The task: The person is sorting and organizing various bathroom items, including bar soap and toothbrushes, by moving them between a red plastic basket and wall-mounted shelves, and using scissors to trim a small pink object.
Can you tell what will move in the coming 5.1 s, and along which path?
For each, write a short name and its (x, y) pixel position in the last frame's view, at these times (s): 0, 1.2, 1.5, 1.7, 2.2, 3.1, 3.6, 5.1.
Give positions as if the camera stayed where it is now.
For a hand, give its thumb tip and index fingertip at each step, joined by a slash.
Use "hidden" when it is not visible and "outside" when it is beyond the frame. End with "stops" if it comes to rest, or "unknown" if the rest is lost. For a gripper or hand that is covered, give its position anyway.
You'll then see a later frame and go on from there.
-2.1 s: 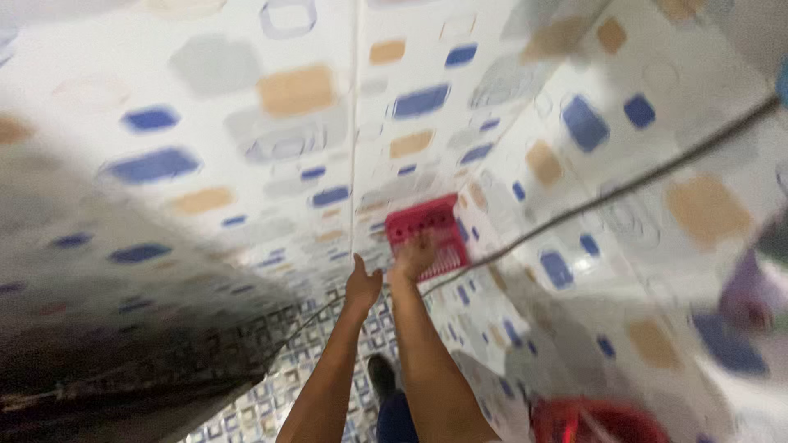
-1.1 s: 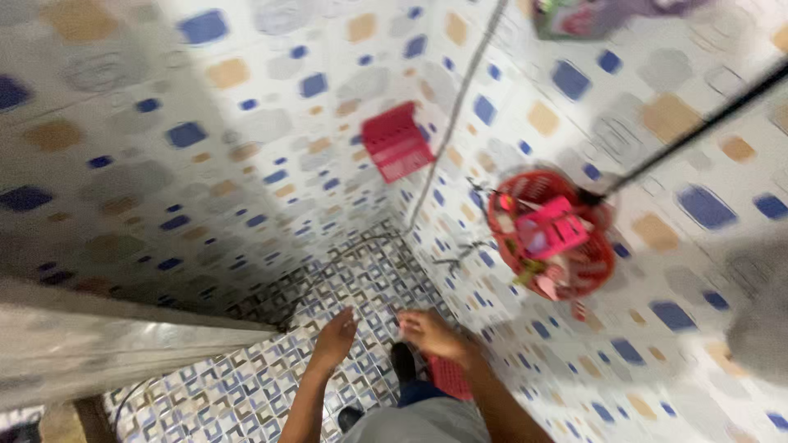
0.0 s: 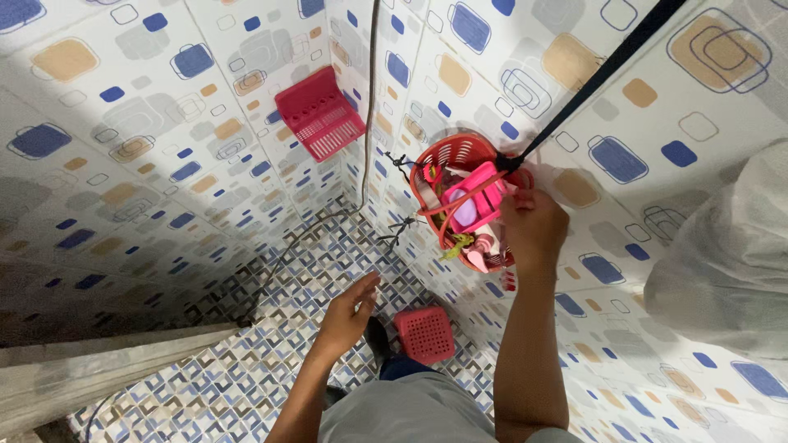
pink slotted soap dish: (478, 197) (333, 122) (318, 116) (319, 124) (266, 242) (277, 269) (290, 271) (288, 277)
lavender bar soap: (463, 207) (329, 133) (313, 126) (314, 135) (252, 258) (268, 292) hidden (319, 142)
left hand: (373, 296)/(374, 273) (278, 323)/(275, 301) (272, 338)/(266, 320) (272, 340)/(265, 323) (289, 269)/(206, 247) (283, 298)/(240, 279) (308, 302)/(252, 274) (312, 301)/(250, 267)
right hand: (510, 198)/(519, 195) (351, 118)/(352, 116) (332, 106)/(332, 102) (333, 109)/(336, 109) (301, 221)/(301, 219) (283, 290)/(284, 281) (291, 292)/(297, 283) (330, 135)/(347, 143)

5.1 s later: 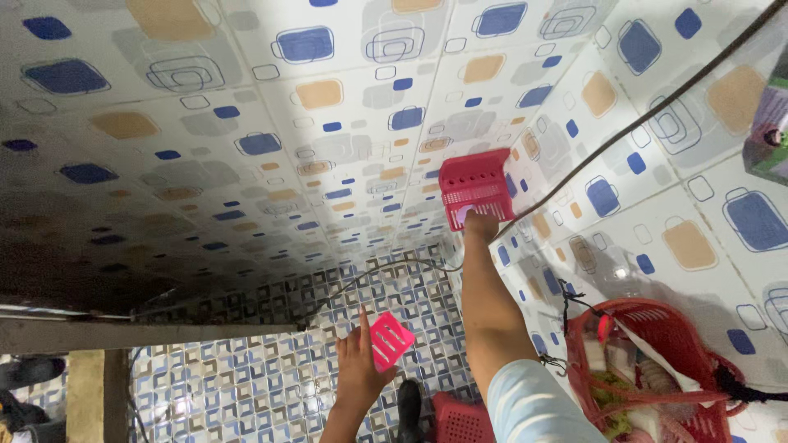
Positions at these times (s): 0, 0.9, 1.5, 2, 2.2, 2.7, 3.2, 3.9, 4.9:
pink slotted soap dish: (389, 341) (446, 385) outside outside outside outside outside outside outside
white and red toothpaste tube: (659, 363) (659, 363) (659, 363) (659, 363) (659, 363) (659, 363) (683, 364) (646, 359) (667, 412)
left hand: (396, 372)/(361, 313) (430, 388)/(400, 322) outside outside outside/(653, 432) (641, 354)/(634, 354) (660, 359)/(680, 355) (612, 336)/(649, 341) (629, 380)/(672, 395)
right hand: (471, 205)/(481, 218) (453, 358)/(472, 330) outside outside outside outside outside (669, 427)/(697, 409) (684, 437)/(702, 404)

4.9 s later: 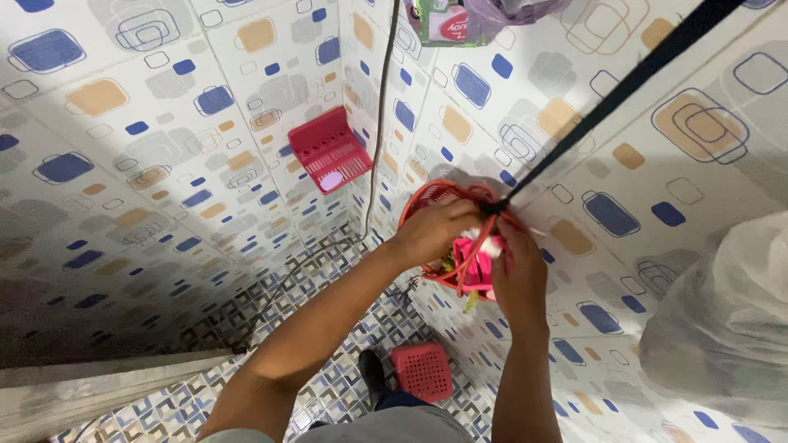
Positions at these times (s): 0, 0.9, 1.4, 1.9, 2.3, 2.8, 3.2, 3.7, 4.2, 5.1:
pink slotted soap dish: (475, 262) (475, 262) (475, 262) (491, 240) (504, 265) (463, 234) (473, 247) (479, 251) (465, 251) (470, 244)
white and red toothpaste tube: (483, 240) (422, 241) (297, 203) (328, 158) stops
pink and yellow scissors: (421, 211) (421, 211) (421, 211) (421, 211) (421, 211) (421, 211) (421, 211) (425, 208) (442, 222) (383, 219)
left hand: (454, 231)/(479, 225) (422, 279)/(413, 234) (295, 203)/(291, 201) (317, 158)/(323, 156) (325, 159)/(327, 154) (350, 205)/(355, 195) (405, 237)/(413, 230) (406, 216)/(411, 210) (425, 227)/(428, 208) (362, 235)/(368, 229)
right hand: (502, 253)/(503, 222) (449, 281)/(453, 257) (403, 259)/(404, 227) (480, 280)/(477, 257) (500, 285)/(493, 274) (483, 247)/(480, 230) (490, 263)/(487, 247) (487, 253)/(484, 236) (480, 227)/(480, 206) (414, 235)/(422, 191)

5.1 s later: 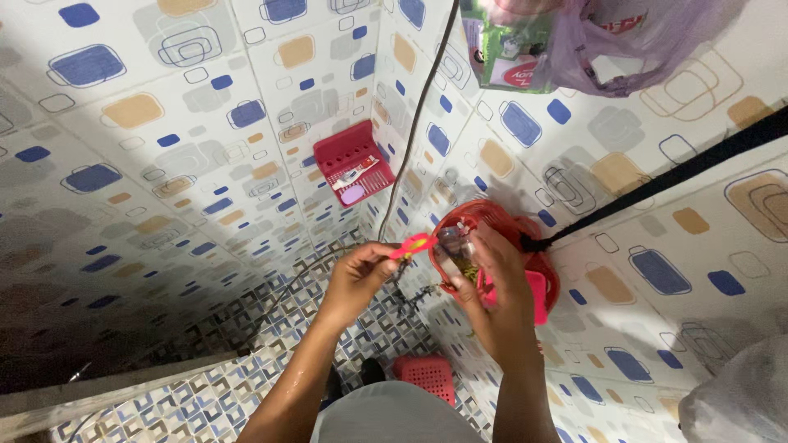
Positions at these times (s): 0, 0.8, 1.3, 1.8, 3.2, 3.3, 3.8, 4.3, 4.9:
pink slotted soap dish: (523, 297) (502, 287) (503, 294) (500, 292) (512, 298) stops
pink and yellow scissors: (415, 246) (434, 266) (425, 267) (364, 235) (368, 205) (351, 196) (320, 166) (332, 158) (343, 222)
left hand: (395, 263)/(401, 256) (412, 276)/(418, 268) (401, 278)/(406, 271) (345, 250)/(350, 246) (356, 223)/(359, 219) (344, 216)/(347, 212) (315, 179)/(317, 178) (325, 174)/(332, 172) (338, 252)/(339, 243)
right hand: (458, 276)/(472, 234) (481, 278)/(484, 251) (489, 279)/(492, 255) (497, 272)/(496, 248) (558, 286)/(560, 270) (544, 287)/(543, 269) (480, 284)/(479, 264) (434, 270)/(428, 251) (355, 241)/(353, 230)

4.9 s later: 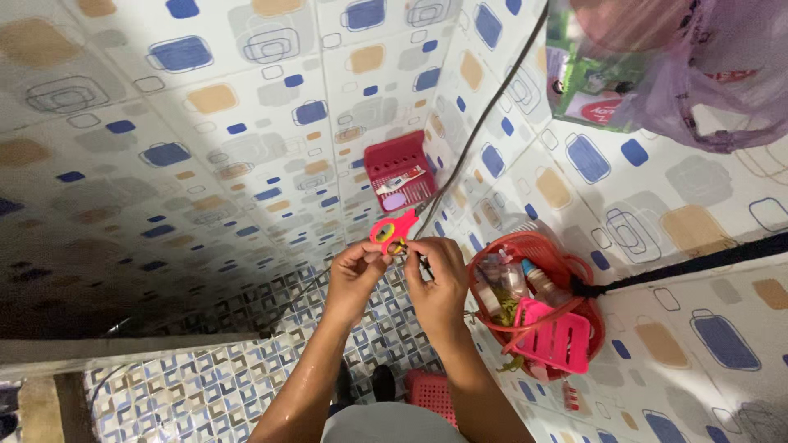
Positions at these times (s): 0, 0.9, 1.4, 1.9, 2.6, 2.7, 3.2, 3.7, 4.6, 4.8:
white and red toothpaste tube: (400, 181) (400, 181) (400, 181) (400, 181) (400, 181) (400, 181) (400, 181) (400, 181) (413, 180) (421, 176)
pink and yellow scissors: (395, 230) (371, 245) (371, 256) (366, 254) (369, 268) (369, 266) (349, 287) (350, 298) (319, 283) (321, 289)
left hand: (387, 259)/(389, 250) (380, 266)/(373, 250) (384, 275)/(378, 258) (377, 277)/(372, 262) (381, 288)/(374, 270) (381, 286)/(375, 271) (360, 284)/(352, 268) (357, 293)/(355, 280) (327, 291)/(323, 283) (327, 296)/(323, 289)
right hand: (410, 251)/(410, 241) (391, 274)/(391, 258) (395, 275)/(397, 265) (408, 272)/(409, 264) (394, 282)/(397, 275) (398, 279)/(402, 271) (391, 298)/(388, 287) (377, 295)/(383, 282) (392, 199)/(388, 184) (389, 190)/(386, 182)

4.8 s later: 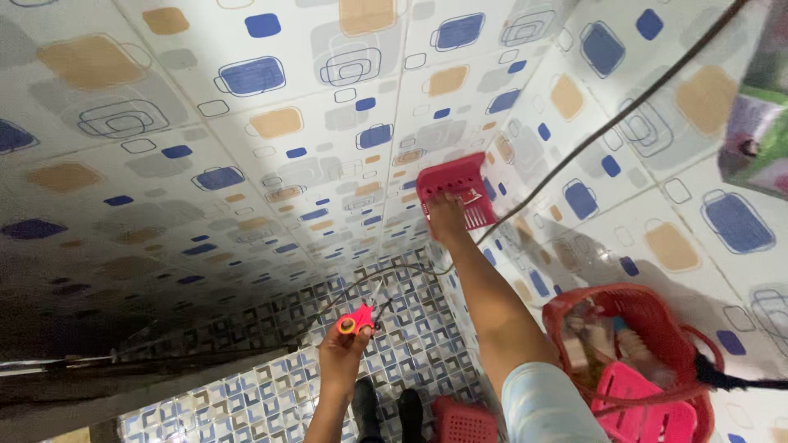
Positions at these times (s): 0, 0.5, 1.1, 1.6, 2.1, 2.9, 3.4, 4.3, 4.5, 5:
white and red toothpaste tube: (465, 199) (489, 233) (564, 340) (541, 360) (569, 365) stops
pink and yellow scissors: (359, 320) (360, 327) (410, 315) (460, 349) (423, 385) (367, 395) (359, 389) (347, 421) (347, 427) (344, 418)
left hand: (366, 330)/(362, 320) (366, 337)/(362, 328) (418, 331)/(415, 315) (470, 371)/(463, 356) (438, 399)/(430, 372) (375, 409)/(369, 399) (366, 414)/(365, 402) outside/(357, 426) outside/(356, 429) outside/(349, 422)
right hand: (432, 212)/(429, 203) (441, 201)/(437, 192) (561, 359)/(559, 332) (550, 369)/(548, 337) (471, 427)/(473, 418) (437, 399)/(444, 396) outside outside outside outside

